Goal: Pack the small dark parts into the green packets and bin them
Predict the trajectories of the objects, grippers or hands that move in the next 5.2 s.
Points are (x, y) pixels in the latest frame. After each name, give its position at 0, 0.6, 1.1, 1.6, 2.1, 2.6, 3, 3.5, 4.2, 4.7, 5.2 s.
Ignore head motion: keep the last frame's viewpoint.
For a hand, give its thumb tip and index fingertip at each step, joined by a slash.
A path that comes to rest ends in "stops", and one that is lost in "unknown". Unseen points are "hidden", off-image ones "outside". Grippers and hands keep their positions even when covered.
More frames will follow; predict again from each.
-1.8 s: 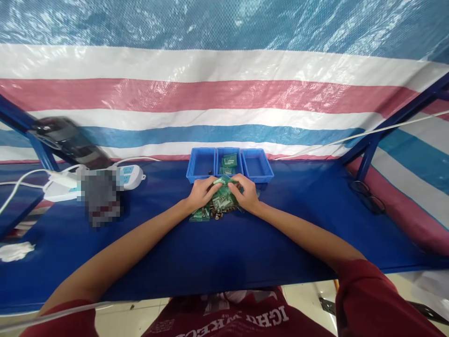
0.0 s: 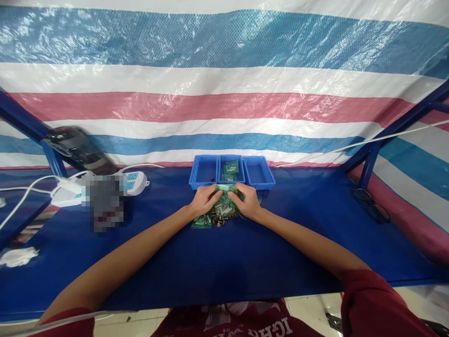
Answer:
green packet: (227, 188) (231, 172) stops
small dark part: hidden hidden hidden hidden hidden (213, 217) (225, 194) stops
left hand: (222, 192)/(217, 199) (220, 191)/(218, 201) (214, 186)/(217, 195) (217, 188)/(218, 198) (218, 188)/(218, 198) (219, 189)/(218, 199) (220, 190)/(218, 199) (223, 191)/(219, 199) stops
right hand: (229, 192)/(239, 200) (236, 174)/(235, 171) (219, 226)/(219, 212) (219, 226)/(217, 222) (217, 227)/(217, 224) (217, 227)/(218, 223) (224, 198)/(227, 201) (228, 194)/(228, 194) stops

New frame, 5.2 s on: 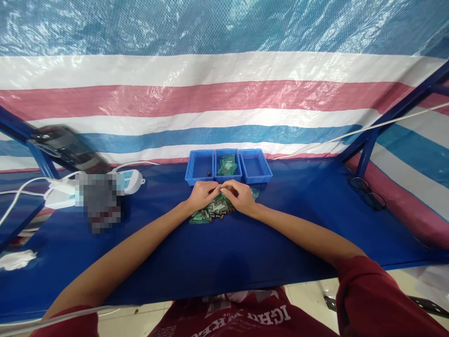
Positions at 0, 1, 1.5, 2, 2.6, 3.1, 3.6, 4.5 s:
left hand: (221, 187)/(214, 195) (222, 188)/(217, 195) (222, 187)/(218, 194) (221, 187)/(218, 194) (221, 186)/(219, 192) (218, 184)/(221, 186) (222, 187)/(221, 183) (222, 187)/(223, 181)

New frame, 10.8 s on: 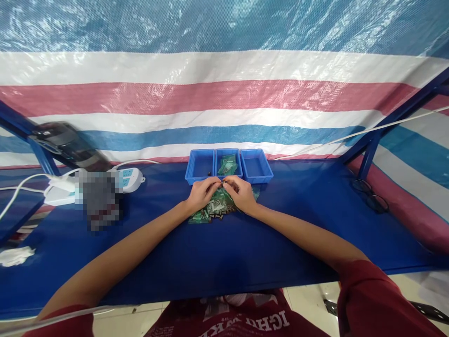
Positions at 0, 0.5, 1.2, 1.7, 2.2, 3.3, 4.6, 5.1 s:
small dark part: (222, 182) (223, 183) (223, 183) (221, 184) (221, 186) (220, 185) (215, 179) (212, 179)
left hand: (219, 185)/(220, 182) (221, 187)/(225, 182) (218, 185)/(215, 186) (218, 184)/(218, 183) (219, 186)/(219, 185) (219, 186)/(222, 183) (213, 180)/(218, 179) (210, 178)/(214, 177)
right hand: (225, 184)/(223, 182) (225, 184)/(223, 184) (226, 183)/(223, 190) (226, 183)/(221, 188) (225, 184)/(222, 190) (223, 187)/(220, 191) (214, 212)/(208, 208) (214, 205)/(209, 201)

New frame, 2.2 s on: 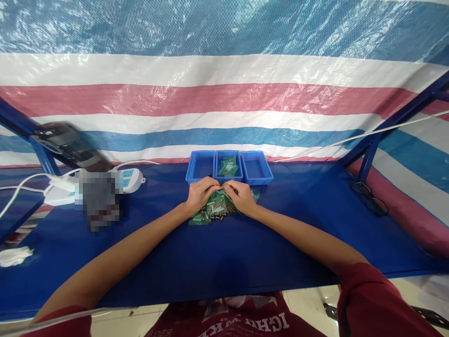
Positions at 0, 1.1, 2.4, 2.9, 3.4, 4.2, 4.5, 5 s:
small dark part: (222, 187) (221, 186) (216, 180) (213, 180) (214, 180) (223, 153) (214, 153) (193, 171)
left hand: (220, 187)/(220, 187) (220, 187)/(222, 184) (214, 181)/(218, 180) (211, 179)/(215, 178) (211, 180)/(215, 179) (216, 187)/(216, 192) (217, 188)/(217, 193) (219, 206)/(225, 192)
right hand: (226, 186)/(222, 191) (224, 188)/(221, 193) (214, 213)/(208, 210) (214, 207)/(209, 202) (215, 203)/(211, 199) (227, 155)/(224, 154) (219, 153)/(215, 152) (242, 208)/(238, 193)

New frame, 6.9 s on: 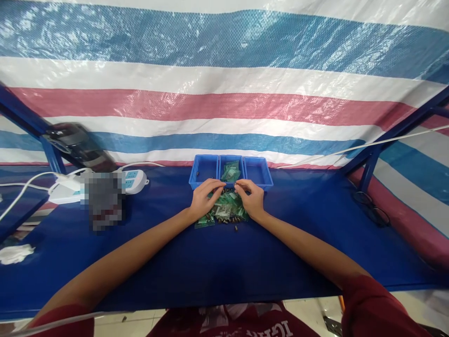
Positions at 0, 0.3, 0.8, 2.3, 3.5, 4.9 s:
right hand: (237, 186)/(236, 184) (236, 187)/(233, 184) (237, 185)/(234, 184) (233, 190)/(230, 194) (235, 188)/(231, 192) (229, 193)/(228, 192)

